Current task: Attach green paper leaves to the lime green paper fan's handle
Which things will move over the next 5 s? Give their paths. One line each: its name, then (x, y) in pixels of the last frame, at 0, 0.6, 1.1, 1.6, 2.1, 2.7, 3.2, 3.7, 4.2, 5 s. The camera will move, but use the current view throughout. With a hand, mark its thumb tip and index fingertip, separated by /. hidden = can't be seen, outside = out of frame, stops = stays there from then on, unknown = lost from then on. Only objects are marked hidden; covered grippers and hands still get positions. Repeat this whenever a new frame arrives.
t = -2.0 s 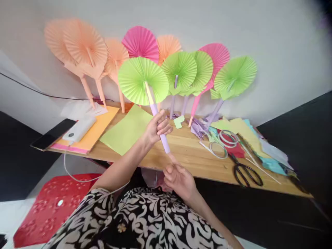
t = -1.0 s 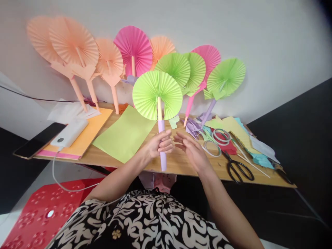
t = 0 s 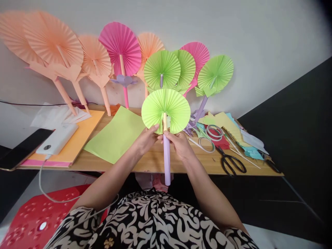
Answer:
lime green paper fan with purple handle: (165, 123) (159, 123) (159, 124) (158, 125) (159, 126) (162, 126) (159, 130) (159, 130) (155, 130) (154, 126)
left hand: (161, 123)/(163, 125) (163, 124)/(162, 125) (162, 126)/(159, 121) (161, 125)/(158, 124) (162, 126)/(159, 123) (165, 129)/(162, 126) (158, 126)/(154, 123) (159, 127)/(155, 124) (153, 127)/(151, 124) (153, 128)/(152, 129)
right hand: (163, 131)/(159, 136) (166, 126)/(165, 129) (163, 123)/(163, 119) (160, 125)/(160, 123) (161, 127)/(161, 124) (163, 127)/(163, 124) (161, 129)/(161, 125) (159, 130)/(160, 127) (159, 129)/(158, 127) (154, 133)/(155, 133)

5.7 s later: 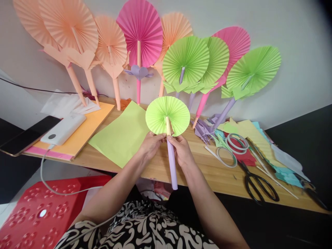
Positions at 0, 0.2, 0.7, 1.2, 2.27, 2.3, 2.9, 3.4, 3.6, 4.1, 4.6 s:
left hand: (169, 133)/(166, 133) (169, 133)/(165, 134) (169, 132)/(169, 133) (171, 134)/(169, 135) (172, 134)/(168, 134) (172, 134)/(168, 134) (159, 121)/(159, 116) (159, 123)/(164, 117) (159, 123)/(165, 117) (161, 126)/(160, 125) (172, 129)/(169, 126)

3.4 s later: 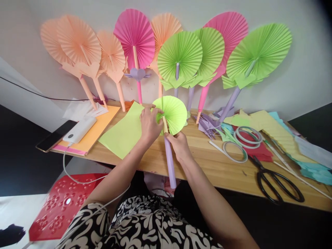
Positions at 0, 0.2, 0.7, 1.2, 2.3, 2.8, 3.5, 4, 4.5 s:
lime green paper fan with purple handle: (165, 125) (166, 125) (169, 123) (170, 123) (172, 122) (164, 122) (164, 123) (162, 123) (158, 123)
left hand: (158, 120)/(162, 114) (158, 120)/(162, 113) (159, 121)/(159, 121) (169, 124)/(167, 121) (177, 141)/(172, 136) (166, 133)/(164, 134) (167, 127)/(164, 132) (165, 127)/(163, 132) (160, 125)/(159, 130)
right hand: (165, 133)/(166, 134) (165, 132)/(167, 134) (168, 129)/(169, 129) (169, 128)/(169, 129) (173, 125)/(174, 128) (170, 128)/(173, 131) (167, 129)/(169, 133) (165, 130)/(167, 134) (163, 137)/(162, 136)

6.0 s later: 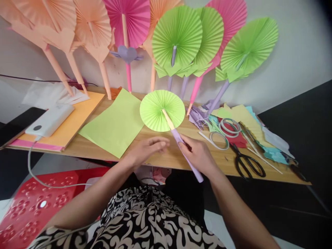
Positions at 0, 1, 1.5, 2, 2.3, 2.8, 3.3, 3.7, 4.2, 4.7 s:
lime green paper fan with purple handle: (169, 120) (210, 127) (211, 129) (178, 139) (172, 146) (173, 148) stops
left hand: (169, 143)/(170, 143) (146, 146)/(144, 151) (147, 149)/(144, 151) (146, 151)/(144, 154) (160, 148)/(160, 151) (177, 147)/(173, 150) (176, 148)/(169, 151) (175, 148)/(169, 151) stops
right hand: (181, 142)/(175, 137) (206, 160)/(202, 152) (205, 161)/(202, 152) (197, 162)/(189, 154) (193, 161)/(185, 156) stops

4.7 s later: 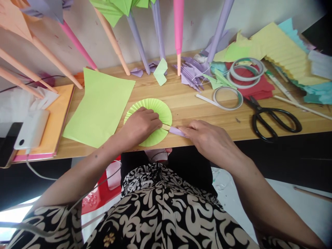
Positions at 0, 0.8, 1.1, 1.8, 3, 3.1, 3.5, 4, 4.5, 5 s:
left hand: (161, 124)/(155, 128) (167, 128)/(161, 133) (168, 128)/(161, 133) (156, 128)/(158, 123) (149, 122)/(144, 128) (150, 122)/(144, 129) (150, 123)/(144, 129) (149, 123)/(144, 129) (149, 124)/(151, 126) (153, 126)/(152, 129)
right hand: (191, 134)/(175, 129) (190, 135)/(177, 129) (191, 134)/(177, 130) (176, 134)/(174, 124) (167, 123)/(170, 127) (168, 123)/(171, 128) (167, 127)/(171, 132) (168, 131)/(169, 133) stops

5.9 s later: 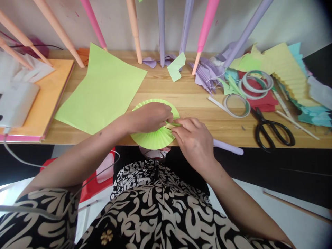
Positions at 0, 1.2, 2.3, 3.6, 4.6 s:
black scissors: (268, 129) (268, 129) (268, 129) (296, 149) (250, 106)
left hand: (167, 122)/(168, 126) (168, 126)/(167, 126) (173, 123)/(167, 128) stops
right hand: (176, 131)/(173, 133) (178, 129)/(175, 134) (210, 114)/(205, 112) (293, 145)/(289, 130) (246, 108)/(234, 101)

